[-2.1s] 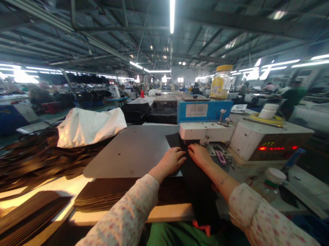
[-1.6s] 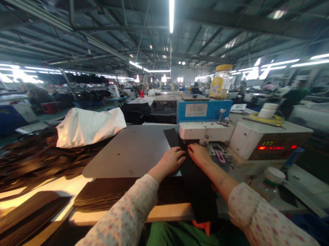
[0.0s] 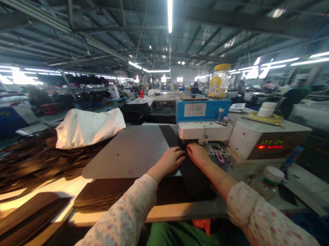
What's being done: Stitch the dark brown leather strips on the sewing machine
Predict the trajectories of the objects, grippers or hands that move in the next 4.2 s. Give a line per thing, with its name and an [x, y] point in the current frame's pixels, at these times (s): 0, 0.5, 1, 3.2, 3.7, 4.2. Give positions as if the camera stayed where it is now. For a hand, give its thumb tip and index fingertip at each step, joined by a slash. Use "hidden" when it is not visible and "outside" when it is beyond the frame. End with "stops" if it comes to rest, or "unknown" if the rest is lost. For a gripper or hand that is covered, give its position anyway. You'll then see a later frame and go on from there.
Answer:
dark brown leather strip: [187, 160] [179, 144] [170, 134] [155, 187] [159, 188] [158, 186]
left hand: [184, 157]/[186, 153] [184, 158]/[185, 152] [174, 151]/[181, 149] [99, 201]/[109, 186] unknown
right hand: [188, 149]/[186, 149] [188, 149]/[187, 149] [188, 148]/[187, 149] [192, 188]/[184, 182] [192, 193]/[188, 187] [192, 194]/[187, 187]

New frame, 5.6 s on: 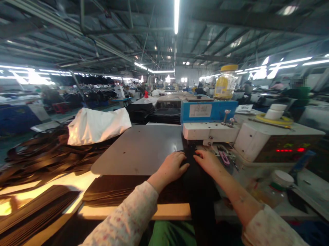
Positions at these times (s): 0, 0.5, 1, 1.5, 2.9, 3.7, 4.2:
dark brown leather strip: [200, 191] [199, 191] [199, 189] [200, 187] [201, 180] [199, 174] [197, 170]
left hand: [189, 166]/[188, 161] [191, 165]/[190, 158] [191, 163]/[190, 157] stops
right hand: [195, 156]/[195, 154] [193, 153]/[191, 149] [193, 151]/[189, 149] stops

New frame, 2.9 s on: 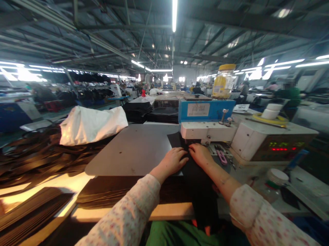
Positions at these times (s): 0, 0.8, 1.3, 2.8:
dark brown leather strip: [199, 180] [196, 174] [194, 170] [176, 139]

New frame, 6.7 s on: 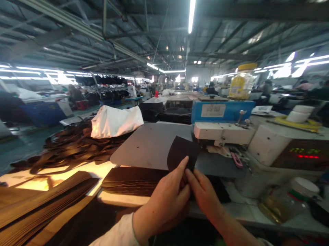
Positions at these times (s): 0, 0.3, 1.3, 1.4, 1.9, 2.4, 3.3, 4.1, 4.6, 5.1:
dark brown leather strip: [181, 161] [210, 186] [214, 189] [214, 189] [215, 188] [215, 187] [212, 182] [210, 177] [208, 173] [206, 170]
left hand: [186, 188]/[189, 161] [202, 170]/[209, 159] [201, 160]/[200, 156] [201, 160]/[200, 156] [201, 158]/[200, 154] [201, 157]/[199, 152] stops

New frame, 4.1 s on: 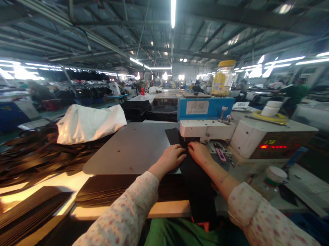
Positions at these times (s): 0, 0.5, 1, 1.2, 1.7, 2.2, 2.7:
dark brown leather strip: [197, 176] [195, 172] [193, 168] [193, 167] [190, 160] [180, 142] [173, 133]

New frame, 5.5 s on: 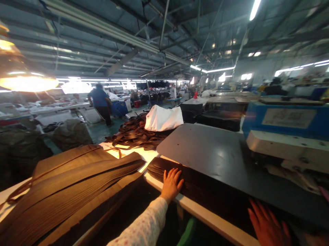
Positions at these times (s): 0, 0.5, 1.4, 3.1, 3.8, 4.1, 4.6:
dark brown leather strip: [207, 183] [208, 183] [208, 185] hidden [199, 180] [217, 182] [217, 182]
dark brown leather strip: [82, 178] [82, 178] [82, 178] [85, 180] [133, 183] [172, 185] [312, 192]
left hand: [183, 180]/[182, 171] [180, 177]/[180, 170] [178, 178]/[179, 172] [129, 154]/[120, 158] unknown
right hand: [258, 221]/[247, 209] [263, 211]/[269, 206] [262, 217]/[262, 208] unknown

